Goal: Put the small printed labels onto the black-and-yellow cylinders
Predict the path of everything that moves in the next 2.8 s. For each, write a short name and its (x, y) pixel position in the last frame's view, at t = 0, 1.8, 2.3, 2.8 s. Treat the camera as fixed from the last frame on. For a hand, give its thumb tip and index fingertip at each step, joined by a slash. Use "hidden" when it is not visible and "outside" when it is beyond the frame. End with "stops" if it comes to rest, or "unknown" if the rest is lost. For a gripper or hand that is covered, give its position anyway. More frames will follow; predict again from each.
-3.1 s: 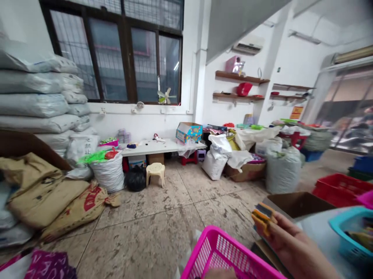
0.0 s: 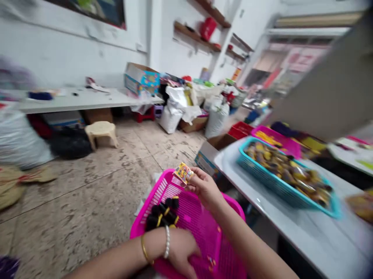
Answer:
stack of printed labels: (184, 174) hidden hidden (213, 228)

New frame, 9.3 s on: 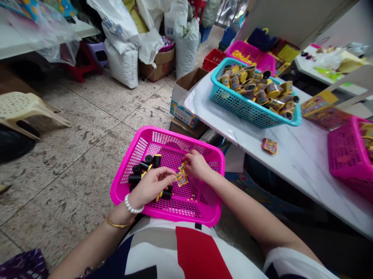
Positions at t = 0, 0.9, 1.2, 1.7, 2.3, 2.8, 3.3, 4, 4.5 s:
yellow printed label sleeve: hidden (186, 166) (179, 169) (179, 165) (174, 170) (174, 171) (169, 164) (159, 162) (165, 165)
black cylinder with yellow cap: hidden hidden hidden hidden hidden hidden hidden (174, 174) (179, 162)
left hand: (177, 176)/(177, 175) (177, 173)/(177, 173) (175, 169)/(173, 167) (168, 169)/(169, 173) (169, 169)/(171, 169) (171, 168)/(170, 171) (168, 168)/(168, 163) (157, 160)/(156, 162) (161, 163)/(161, 163)
right hand: (188, 164)/(183, 161) (186, 160)/(185, 161) (181, 160)/(181, 165) (183, 160)/(183, 172) (179, 166)/(181, 179) (177, 169)/(178, 180) (170, 167)/(174, 173) (175, 176)/(171, 167) (180, 163)/(180, 159)

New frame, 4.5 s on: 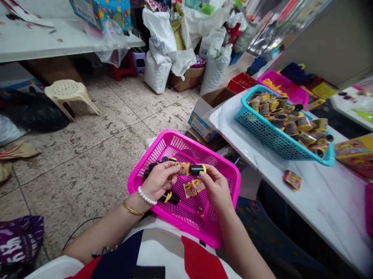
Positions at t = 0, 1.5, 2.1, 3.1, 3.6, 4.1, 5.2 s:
yellow printed label sleeve: (184, 169) (187, 171) (185, 175) (187, 181) (215, 165) hidden hidden
black cylinder with yellow cap: (198, 170) (195, 173) (188, 176) (188, 181) (216, 165) hidden hidden
left hand: (182, 166)/(180, 167) (183, 166)/(181, 166) (190, 175)/(189, 170) (188, 170)/(185, 179) unknown
right hand: (199, 172)/(199, 167) (193, 179)/(199, 171) (192, 180)/(193, 174) (193, 180)/(193, 177) (216, 171)/(216, 164) (286, 153)/(281, 150) (193, 176)/(193, 177)

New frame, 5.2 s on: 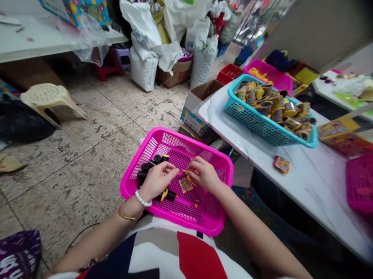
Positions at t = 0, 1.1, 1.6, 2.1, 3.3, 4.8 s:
yellow printed label sleeve: (191, 178) (196, 171) (186, 172) (184, 171) (170, 160) (174, 167)
black cylinder with yellow cap: hidden hidden hidden hidden (179, 159) (176, 167)
left hand: (180, 170)/(177, 171) (185, 176)/(184, 178) (181, 169)/(180, 173) (180, 169)/(180, 171) (166, 159)/(166, 160) (176, 165)/(176, 162)
right hand: (187, 172)/(187, 172) (199, 171)/(198, 172) (189, 172)/(188, 178) (184, 173)/(185, 180) (181, 164)/(177, 156) (180, 172)/(176, 162)

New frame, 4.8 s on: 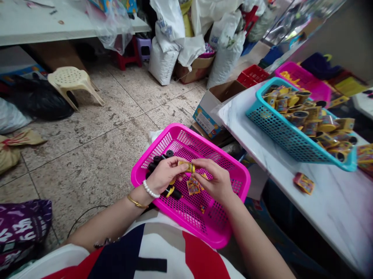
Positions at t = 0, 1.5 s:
right hand: (192, 172)/(190, 162) (198, 174)/(197, 169)

